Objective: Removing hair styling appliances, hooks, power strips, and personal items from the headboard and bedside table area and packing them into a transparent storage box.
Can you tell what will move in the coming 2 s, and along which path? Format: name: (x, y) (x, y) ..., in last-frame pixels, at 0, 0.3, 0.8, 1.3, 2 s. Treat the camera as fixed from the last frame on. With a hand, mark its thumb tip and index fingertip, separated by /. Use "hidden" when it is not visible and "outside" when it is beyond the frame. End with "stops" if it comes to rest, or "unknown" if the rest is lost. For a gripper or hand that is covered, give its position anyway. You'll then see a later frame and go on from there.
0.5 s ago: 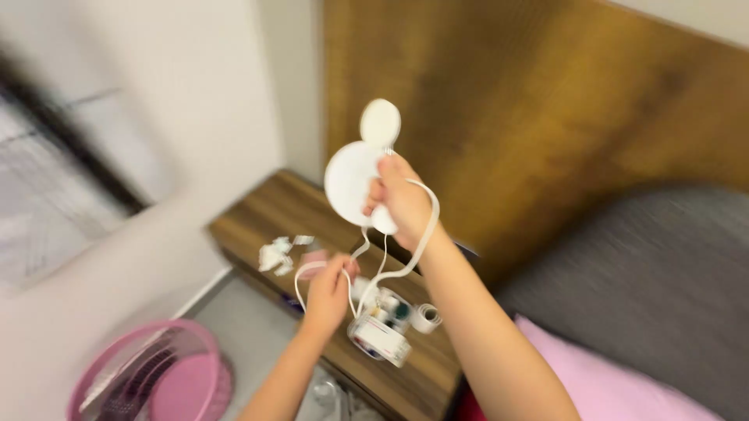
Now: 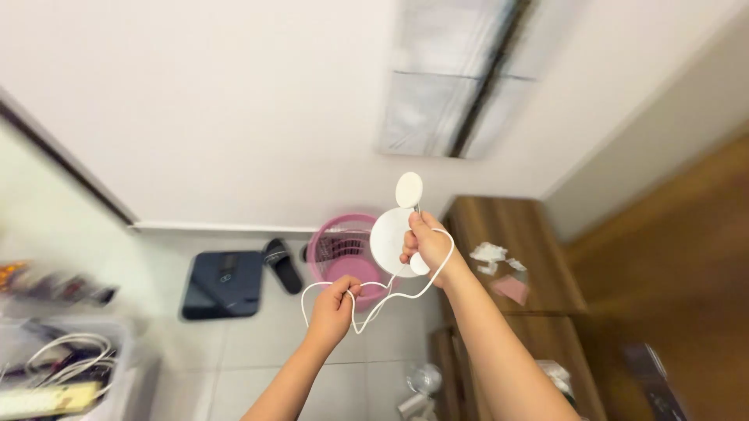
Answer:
white charging stand with cable: (400, 236) (204, 258) (14, 387) outside hidden
left hand: (356, 289)/(360, 291) (166, 313)/(174, 316) outside outside (163, 386)/(176, 384)
right hand: (413, 214)/(409, 228) (202, 234)/(205, 243) (19, 395)/(24, 381) outside/(66, 406) (191, 353)/(200, 344)

